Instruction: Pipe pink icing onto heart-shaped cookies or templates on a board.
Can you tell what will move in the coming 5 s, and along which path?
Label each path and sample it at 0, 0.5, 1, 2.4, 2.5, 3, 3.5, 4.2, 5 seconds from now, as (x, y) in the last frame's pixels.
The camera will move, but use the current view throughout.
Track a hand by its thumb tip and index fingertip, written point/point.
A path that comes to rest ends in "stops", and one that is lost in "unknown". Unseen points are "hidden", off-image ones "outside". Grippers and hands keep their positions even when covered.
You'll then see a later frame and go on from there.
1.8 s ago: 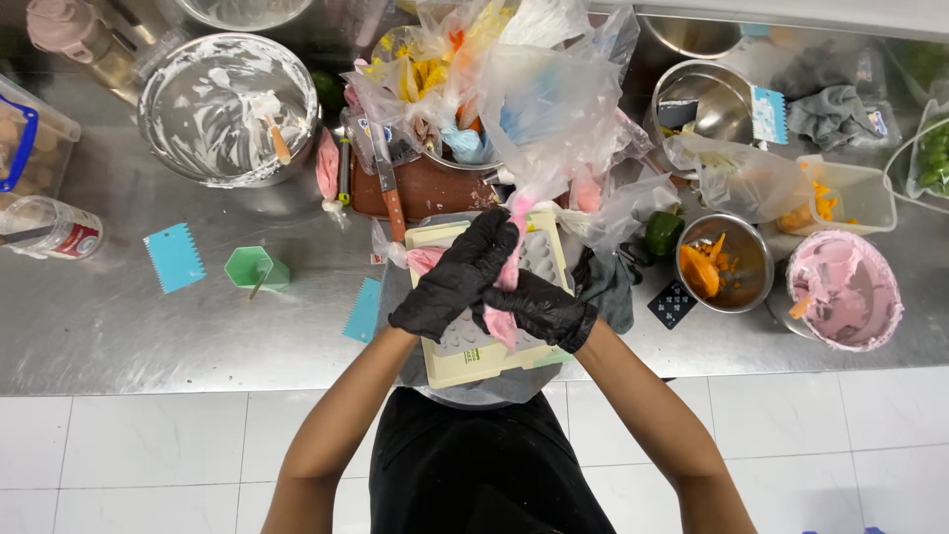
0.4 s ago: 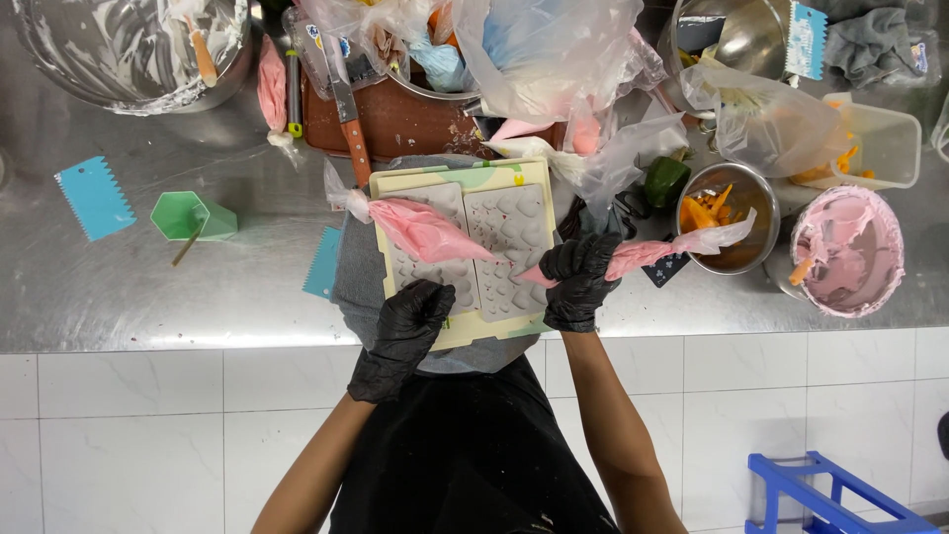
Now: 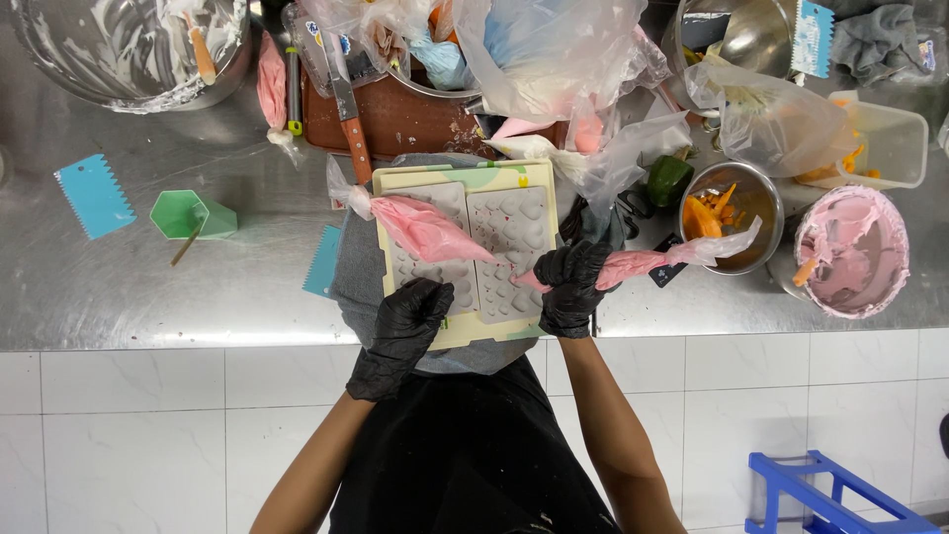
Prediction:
thin, nearly empty pink piping bag: (620, 266) (614, 270) (613, 270) (612, 274) (612, 275) (612, 277) (613, 279) (620, 258) (607, 284)
left hand: (449, 294)/(440, 297) (448, 294)/(441, 297) (447, 295)/(440, 297) (447, 294)/(440, 297) (447, 294)/(440, 297) (446, 293)/(440, 295) (445, 294)/(440, 291) (412, 331)/(371, 291) (400, 323)/(384, 282)
right hand: (596, 249)/(572, 268) (584, 264)/(569, 259) (587, 252)/(565, 271) (574, 260)/(558, 271) (573, 260)/(558, 273) (574, 262)/(558, 281) (579, 264)/(560, 280) (584, 265)/(572, 262) (570, 303)/(566, 306)

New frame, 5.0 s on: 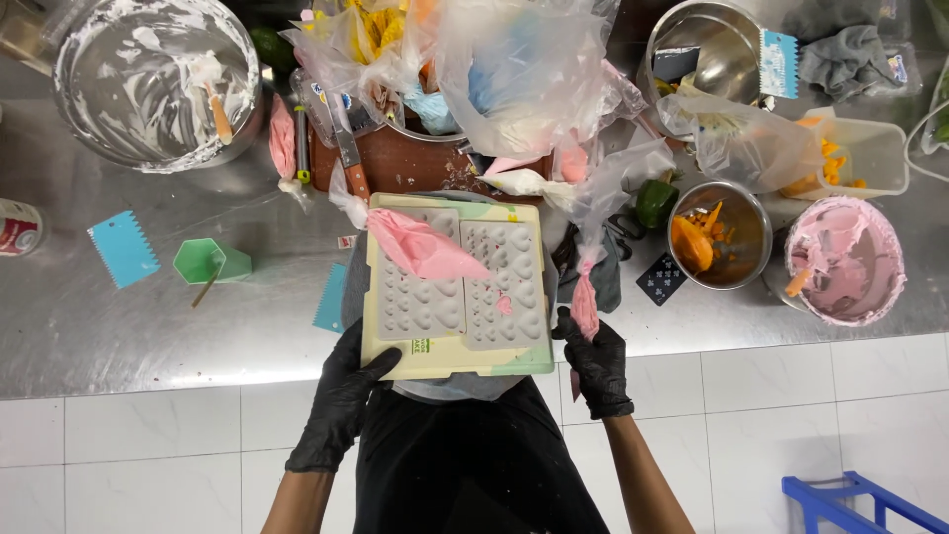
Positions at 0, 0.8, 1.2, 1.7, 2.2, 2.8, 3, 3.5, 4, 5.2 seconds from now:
thin, nearly empty pink piping bag: (584, 303) (608, 237) (582, 244) stops
full pink piping bag: (420, 248) (420, 248) (386, 235) (627, 257) (645, 277) (623, 286) (589, 287) (562, 285) (581, 287) (558, 298)
cream board with gray heart molds: (458, 288) (441, 288) (437, 287) (429, 277) (434, 288) (433, 291) (436, 290) (428, 287) (431, 277) (427, 275)
round turntable covered with gray cloth: (452, 295) (452, 295) (452, 295) (452, 295) (452, 295) (452, 295) (452, 295) (437, 296) (442, 288) (434, 287)
left hand: (396, 354)/(380, 316) (378, 357)/(362, 326) (383, 360)/(370, 333) (366, 356)/(355, 324) (371, 353)/(366, 327) (369, 358)/(362, 333) (372, 358)/(363, 330) (407, 347)/(378, 311) (503, 350)/(492, 307) (480, 377)/(488, 359)
right hand: (559, 325)/(557, 329) (551, 254)/(561, 235) (393, 248)/(401, 221) (542, 251)/(556, 235) (642, 251)/(655, 253) (676, 251)/(649, 249) (659, 255)/(627, 251) (600, 254)/(582, 259) (604, 259)/(591, 258) (607, 254)/(578, 257)

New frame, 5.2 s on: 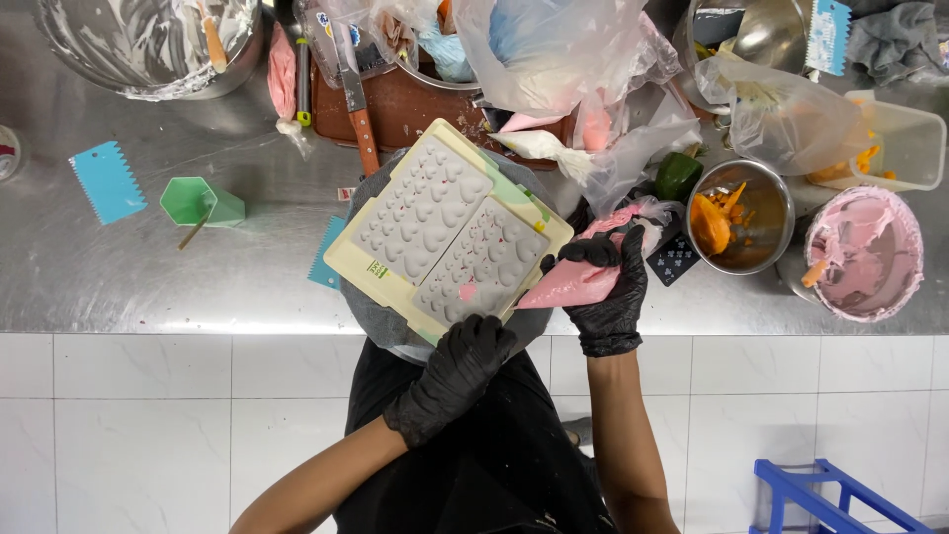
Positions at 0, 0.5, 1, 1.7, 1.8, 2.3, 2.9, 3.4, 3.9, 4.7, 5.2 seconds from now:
full pink piping bag: (584, 277) (540, 284) (540, 291) (520, 259) (481, 256) (429, 255) (418, 269) (412, 265) (414, 270) (506, 290) (504, 291)
left hand: (489, 350)/(500, 333) (405, 330)/(395, 329) (399, 321)/(392, 321) (450, 313)/(448, 259) (472, 264)/(465, 220) (420, 209)/(422, 217) (402, 204)/(406, 224) (383, 183)/(397, 235) (393, 200)/(413, 229) (475, 276)/(478, 277) (490, 264)/(495, 252)
right hand: (635, 236)/(604, 236) (577, 242)/(561, 275) (576, 257)/(557, 290) (498, 245)/(492, 222) (459, 270)/(452, 213) (509, 328)/(517, 284) (524, 311)/(529, 288) (557, 319)/(559, 308) (517, 310)/(519, 285) (481, 306)/(480, 272) (481, 340)/(474, 305)

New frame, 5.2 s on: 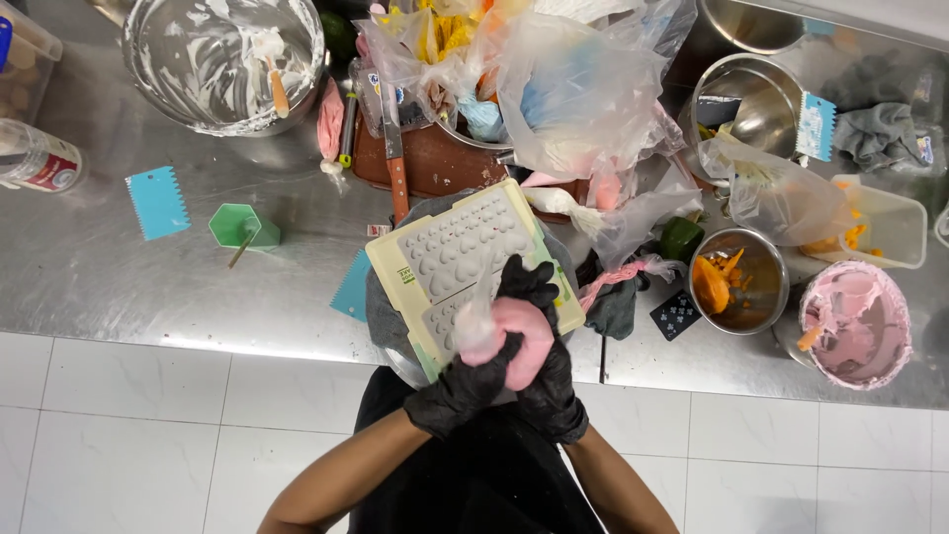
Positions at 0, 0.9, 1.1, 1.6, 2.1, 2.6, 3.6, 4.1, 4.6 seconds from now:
full pink piping bag: (513, 329) (583, 312) (576, 315) (571, 321) (564, 327) (555, 336) stops
left hand: (499, 304)/(505, 293) (412, 251)/(397, 218) (360, 320)/(328, 306) (402, 348)/(410, 347) (398, 339)/(411, 336) stops
right hand: (490, 374)/(487, 339) (577, 293)/(572, 314) (579, 293)/(561, 310) (589, 302)/(569, 327) (577, 312)/(553, 336) (572, 321)/(546, 347) stops

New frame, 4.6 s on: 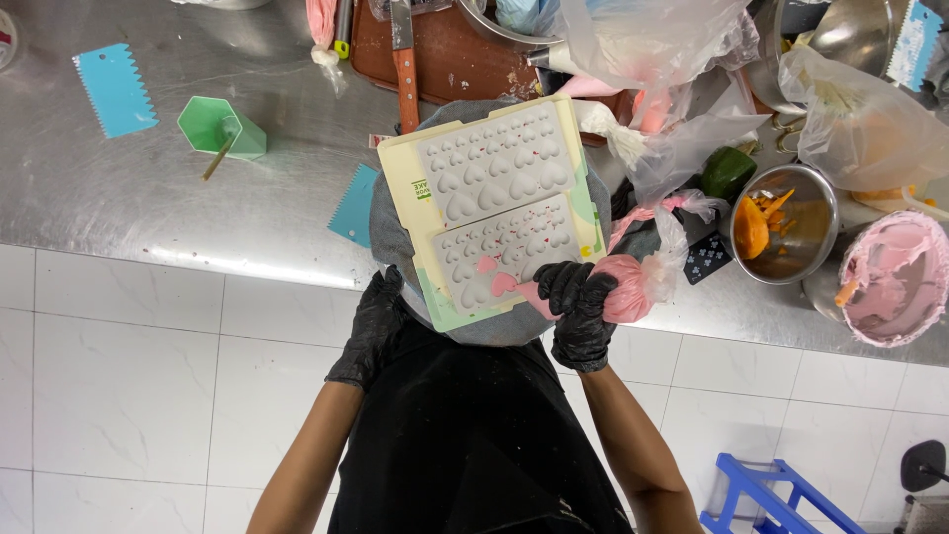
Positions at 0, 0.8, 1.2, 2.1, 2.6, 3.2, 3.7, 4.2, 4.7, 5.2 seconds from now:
full pink piping bag: (583, 291) (576, 278) (598, 266) (585, 256) (587, 259) (588, 259) (591, 258) (593, 256) (598, 256) (605, 257)
right hand: (607, 282)/(570, 301) (601, 266)/(566, 289) (643, 246)/(599, 272) (596, 239)/(565, 264) (601, 246)/(567, 269) (597, 247)/(564, 272) (602, 243)/(568, 269) (609, 241)/(573, 268) (637, 232)/(596, 256) (639, 230)/(601, 259)

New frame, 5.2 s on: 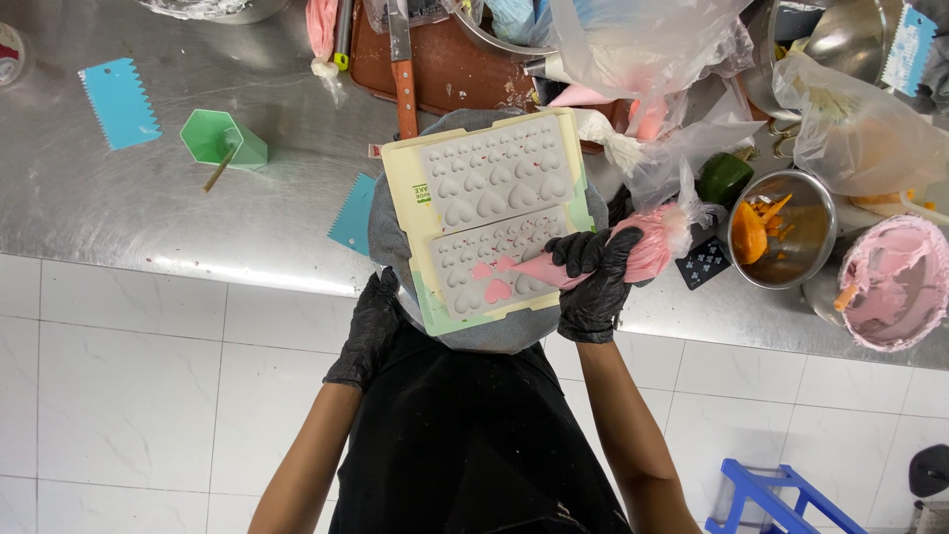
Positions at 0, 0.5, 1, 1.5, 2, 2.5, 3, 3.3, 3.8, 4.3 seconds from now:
full pink piping bag: (599, 258) (616, 257) (615, 261) (615, 261) (617, 266) (617, 262) (609, 262) (609, 264) (619, 266) (602, 285)
left hand: (391, 273)/(397, 272) (389, 272)/(396, 270) (388, 269)/(391, 269) (387, 270)/(385, 269) (386, 274)/(378, 271) (385, 266)/(393, 265) (385, 270)/(382, 271) (386, 271)/(382, 267) (385, 268)/(379, 269) (384, 267)/(386, 265)
right hand: (632, 231)/(596, 260) (659, 235)/(620, 261) (638, 239)/(599, 268) (637, 243)/(595, 267) (633, 247)/(597, 274) (637, 246)/(597, 269) (633, 244)/(590, 268) (631, 250)/(591, 273) (658, 249)/(616, 279) (623, 269)/(584, 296)

